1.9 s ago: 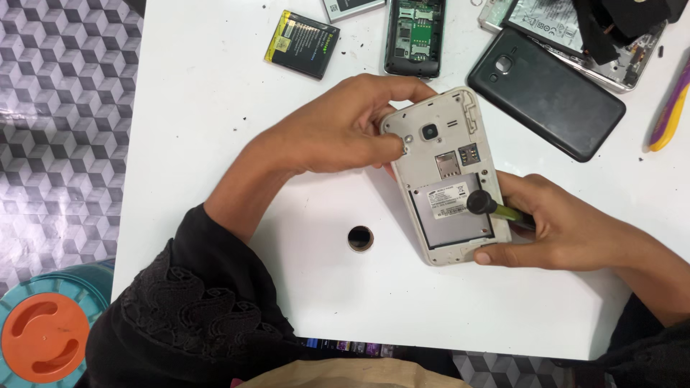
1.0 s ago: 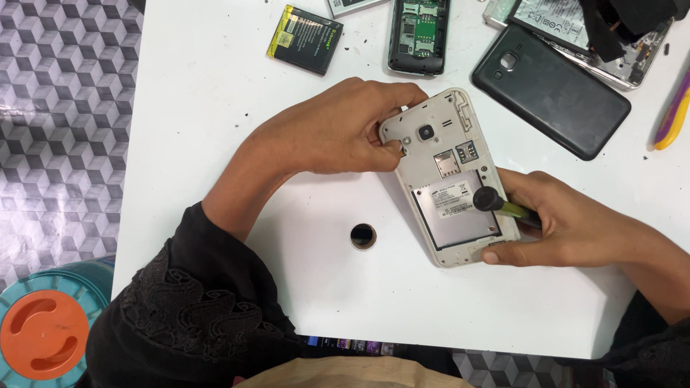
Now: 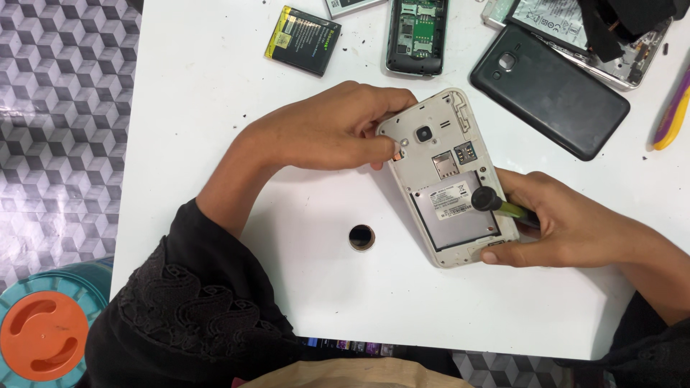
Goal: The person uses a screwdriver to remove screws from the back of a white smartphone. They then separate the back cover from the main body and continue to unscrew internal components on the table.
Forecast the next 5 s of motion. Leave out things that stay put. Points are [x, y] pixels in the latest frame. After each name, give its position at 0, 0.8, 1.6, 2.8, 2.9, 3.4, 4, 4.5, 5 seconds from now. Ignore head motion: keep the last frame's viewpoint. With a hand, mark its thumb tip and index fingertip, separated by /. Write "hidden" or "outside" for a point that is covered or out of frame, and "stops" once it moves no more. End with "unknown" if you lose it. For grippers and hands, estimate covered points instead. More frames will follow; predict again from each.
white smartphone body: [447, 178] [448, 182] [446, 188] [444, 192] [446, 194] [450, 196] [450, 196] [447, 186] [447, 179]
left hand: [391, 151]/[412, 125] [387, 159]/[402, 138] [380, 174]/[394, 149] [371, 181]/[386, 151] [372, 183]/[394, 150] [379, 190]/[395, 153] [381, 185]/[403, 146] [387, 168]/[414, 118] [381, 161]/[402, 140]
right hand: [488, 260]/[461, 210] [485, 263]/[458, 211] [490, 266]/[452, 202] [489, 267]/[453, 202] [491, 268]/[452, 204] [490, 270]/[455, 201] [497, 271]/[458, 204] [488, 262]/[455, 198] [481, 257]/[456, 194]

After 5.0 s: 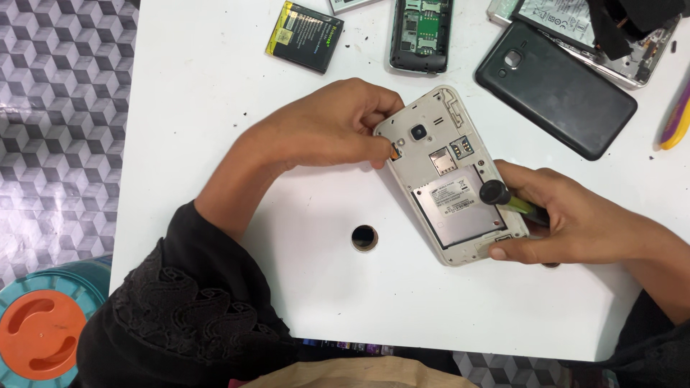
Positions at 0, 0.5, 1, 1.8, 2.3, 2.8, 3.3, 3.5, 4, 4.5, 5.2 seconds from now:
white smartphone body: [451, 176] [451, 177] [455, 149] [454, 157] [449, 161] [436, 174] [424, 187] [431, 182] [449, 165] [463, 158] [477, 164]
green and black screwdriver: [520, 205] [521, 207] [519, 197] [516, 199] [519, 189] [512, 201] [509, 201] [513, 197] [526, 161] [536, 154] [537, 163]
left hand: [384, 158]/[404, 136] [381, 161]/[389, 137] [403, 111]/[422, 94] [408, 128]/[417, 85] [415, 124]/[424, 99] [400, 128]/[423, 108] [396, 133]/[416, 128] [396, 128]/[416, 118] [415, 127]/[430, 88] [448, 142]/[456, 69] [437, 201]/[477, 68]
right hand: [485, 255]/[459, 191] [487, 258]/[461, 195] [481, 236]/[470, 144] [477, 242]/[459, 164] [486, 220]/[463, 173] [481, 237]/[461, 201] [486, 244]/[459, 199] [490, 238]/[463, 189] [485, 203]/[487, 162] [487, 181]/[507, 149] [509, 165]/[528, 147]

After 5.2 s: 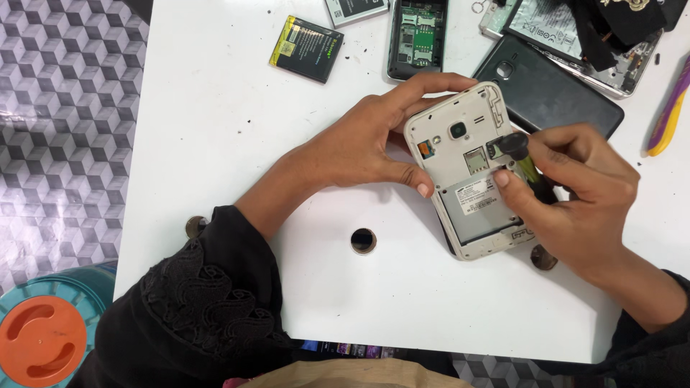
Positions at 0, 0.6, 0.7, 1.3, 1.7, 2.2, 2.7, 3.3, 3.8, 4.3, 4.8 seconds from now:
white smartphone body: [472, 171] [493, 159] [496, 155] [482, 158] [483, 163] [474, 162] [477, 165] [479, 159] [437, 206] [456, 191] [461, 192]
green and black screwdriver: [529, 171] [569, 173] [570, 161] [543, 147] [541, 147] [536, 150] [534, 149] [545, 148] [498, 173] [497, 172] [502, 177]
black display panel with copper backing: hidden [438, 172] [439, 168] [436, 179] [437, 185] [426, 189] [423, 197] [380, 158] [353, 146] [362, 154] [335, 166]
left hand: [434, 206]/[470, 81] [439, 179]/[473, 84] [434, 144]/[462, 93] [417, 127]/[438, 107] [418, 133]/[450, 119] [427, 137]/[446, 123] [413, 139]/[427, 130] [398, 100]/[362, 94] [355, 85]/[373, 79] [404, 144]/[386, 116] [434, 157]/[420, 119]
right hand: [503, 173]/[520, 155] [531, 167]/[542, 140] [534, 161]/[544, 134] [518, 155]/[512, 124] [519, 156]/[507, 133] [512, 160]/[503, 131] [515, 161]/[503, 131] [507, 167]/[519, 123] [462, 204]/[483, 188] [483, 185]/[482, 167] [487, 188]/[488, 175]

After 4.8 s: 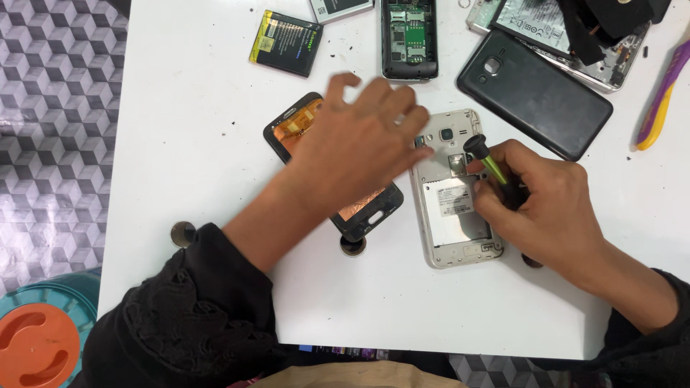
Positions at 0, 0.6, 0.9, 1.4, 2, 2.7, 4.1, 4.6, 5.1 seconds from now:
white smartphone body: [456, 189] [432, 186] stops
green and black screwdriver: [497, 174] [545, 182] [554, 228] [553, 244] [540, 267] [552, 266] [555, 263] [553, 259] [522, 261]
left hand: [429, 154]/[414, 116] [435, 176]/[428, 115] [434, 176]/[424, 113] [436, 177]/[424, 113] [433, 178]/[423, 114] [437, 176]/[427, 114] [437, 176]/[428, 114] [439, 176]/[429, 115] [422, 191]/[412, 137]
right hand: [482, 185]/[483, 171] [515, 213]/[646, 120] [504, 243]/[607, 202] [548, 260]/[520, 243] [520, 280]/[586, 277] [515, 269]/[579, 271] [534, 272]/[599, 267] [535, 265]/[609, 257] [511, 270]/[549, 253]

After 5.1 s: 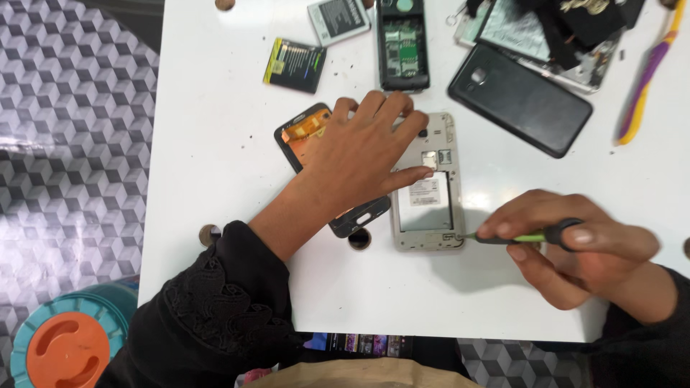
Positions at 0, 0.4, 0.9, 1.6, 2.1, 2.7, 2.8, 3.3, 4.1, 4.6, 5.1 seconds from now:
green and black screwdriver: [524, 238] [477, 233] [496, 219] [536, 206] [531, 205] [531, 208] [539, 198] [526, 205] [533, 204] [550, 210] [532, 225]
left hand: [425, 175]/[415, 121] [419, 136]/[411, 117] [452, 90]/[437, 88] [469, 59]/[459, 38] [502, 121]/[489, 113] [490, 136]/[482, 128] [489, 137]/[481, 128] [508, 121]/[489, 119] [493, 111]/[478, 109] stops
right hand: [514, 249]/[549, 227] [475, 244]/[499, 224] [479, 228]/[529, 200] [530, 206]/[578, 183] [518, 219]/[581, 181] [513, 220]/[553, 207] [533, 212]/[575, 169] [509, 220]/[552, 189] [521, 222]/[566, 184] [537, 228]/[608, 194] [523, 253]/[522, 215]

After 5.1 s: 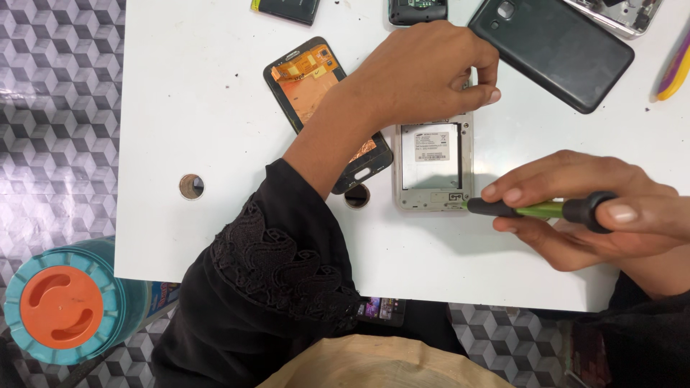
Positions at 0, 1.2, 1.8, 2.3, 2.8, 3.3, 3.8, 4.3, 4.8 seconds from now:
right hand: [522, 239]/[524, 199] [506, 223]/[579, 209] [514, 225]/[607, 209] [512, 227]/[585, 180] [535, 217]/[583, 206] [507, 219]/[594, 192] [521, 215]/[552, 186] [513, 225]/[596, 200] [518, 222]/[604, 192]

